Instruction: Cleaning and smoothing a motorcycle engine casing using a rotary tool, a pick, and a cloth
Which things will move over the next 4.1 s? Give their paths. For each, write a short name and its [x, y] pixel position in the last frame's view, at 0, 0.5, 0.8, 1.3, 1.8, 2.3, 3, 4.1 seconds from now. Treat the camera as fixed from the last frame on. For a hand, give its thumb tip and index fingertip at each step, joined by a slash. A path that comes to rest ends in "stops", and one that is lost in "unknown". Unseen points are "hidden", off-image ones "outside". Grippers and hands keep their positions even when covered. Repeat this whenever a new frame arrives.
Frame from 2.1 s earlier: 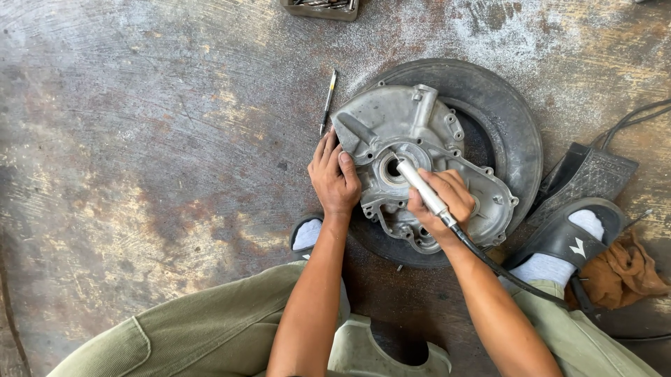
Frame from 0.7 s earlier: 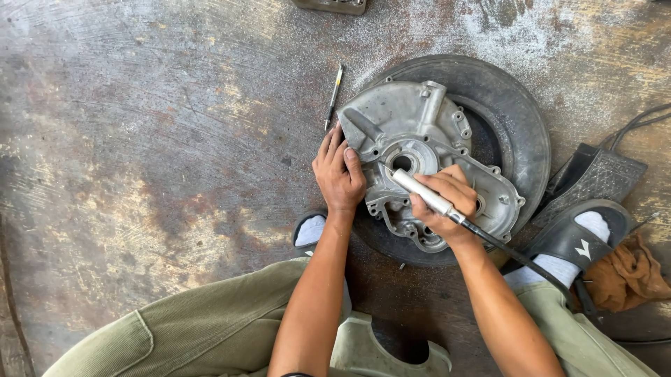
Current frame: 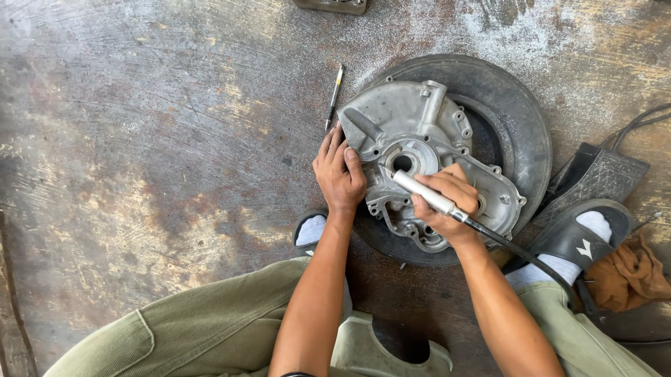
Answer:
silver rotary tool handpiece: [425, 194] [429, 189] [427, 191] [428, 193] [431, 188] [432, 186] [480, 164] [453, 161]
gray metal engine casing: [423, 168] [422, 168] [423, 167] [422, 166] [423, 166] [424, 164] [428, 157] [431, 148]
left hand: [349, 150]/[357, 136] [348, 150]/[356, 136] [349, 150]/[356, 137] [349, 149]/[356, 136] [349, 149]/[356, 136] [350, 147]/[357, 134] [414, 173]/[396, 138] [391, 188]/[345, 136]
right hand: [409, 194]/[415, 179] [413, 186]/[419, 174] [413, 191]/[418, 178] [413, 193]/[418, 180] [417, 186]/[421, 173] [417, 184]/[422, 170] [476, 163]/[474, 150] [440, 160]/[443, 145]

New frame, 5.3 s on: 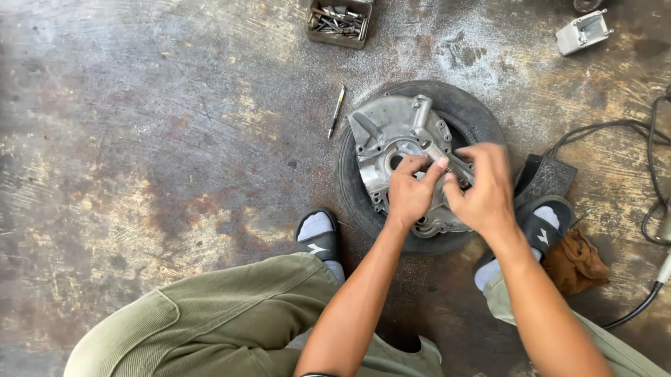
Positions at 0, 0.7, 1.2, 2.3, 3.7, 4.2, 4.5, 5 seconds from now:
silver rotary tool handpiece: [446, 160] [434, 174] [433, 171] stops
left hand: [444, 163]/[438, 170] [414, 186]/[358, 147] [417, 186]/[359, 144] stops
right hand: [448, 175]/[458, 150] [429, 178]/[430, 164] [428, 174]/[430, 163] [423, 173]/[427, 163] [422, 172]/[425, 163] [419, 179]/[423, 172] [422, 175]/[427, 169] [422, 174]/[429, 167]

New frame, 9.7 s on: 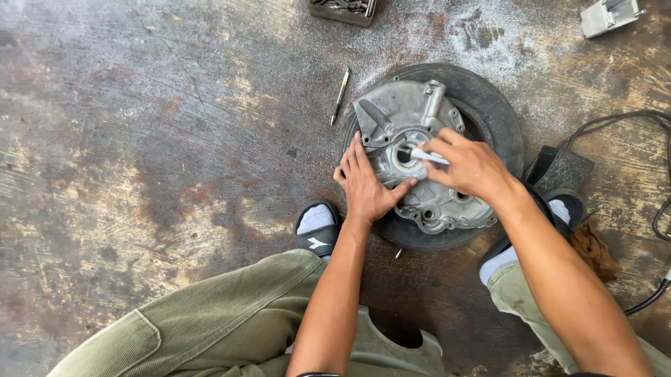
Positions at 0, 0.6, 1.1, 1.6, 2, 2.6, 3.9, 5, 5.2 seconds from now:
silver rotary tool handpiece: [432, 158] [456, 147] [446, 151] [446, 142] [424, 156] [411, 156] stops
gray metal engine casing: [421, 156] [418, 157] [418, 156] [418, 157] [415, 154] [409, 153] stops
left hand: [417, 181]/[358, 131] [386, 161]/[353, 129] [384, 148]/[353, 129] [400, 184]/[386, 143] [393, 178]/[368, 144] [403, 180]/[342, 144] stops
right hand: [426, 165]/[430, 151] [448, 155]/[451, 137] [439, 158]/[441, 138] [437, 149]/[441, 127] [417, 163]/[417, 145] [403, 162]/[412, 156] stops

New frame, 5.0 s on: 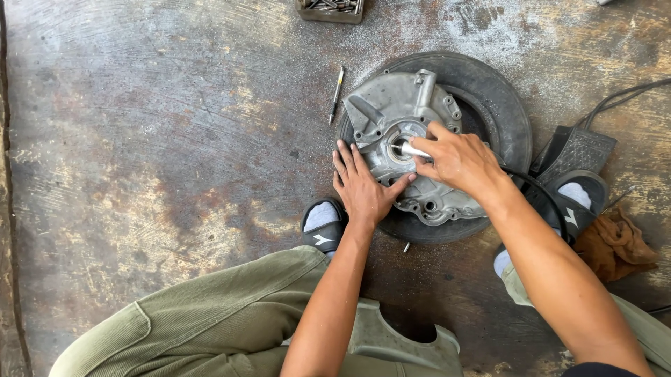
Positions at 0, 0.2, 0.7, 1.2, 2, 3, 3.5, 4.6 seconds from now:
left hand: [415, 178]/[354, 146] [414, 177]/[353, 145] [415, 178]/[354, 146] [414, 177]/[353, 146] [415, 178]/[353, 146] [414, 178]/[353, 146] [413, 179]/[353, 145] [396, 167]/[361, 118]

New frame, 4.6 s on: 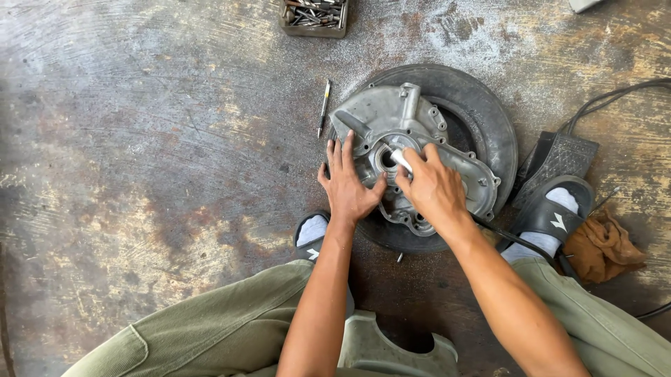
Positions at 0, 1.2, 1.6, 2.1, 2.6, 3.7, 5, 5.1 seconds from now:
silver rotary tool handpiece: [407, 164] [411, 166] [419, 167] [414, 167] [412, 166] [459, 135] [491, 157] [493, 158]
right hand: [402, 168]/[408, 162] [406, 167]/[413, 162] [412, 171]/[419, 160] [407, 171]/[412, 159] [405, 170]/[412, 162] [448, 140]/[462, 124] [474, 168]/[500, 162] [476, 167]/[499, 159]

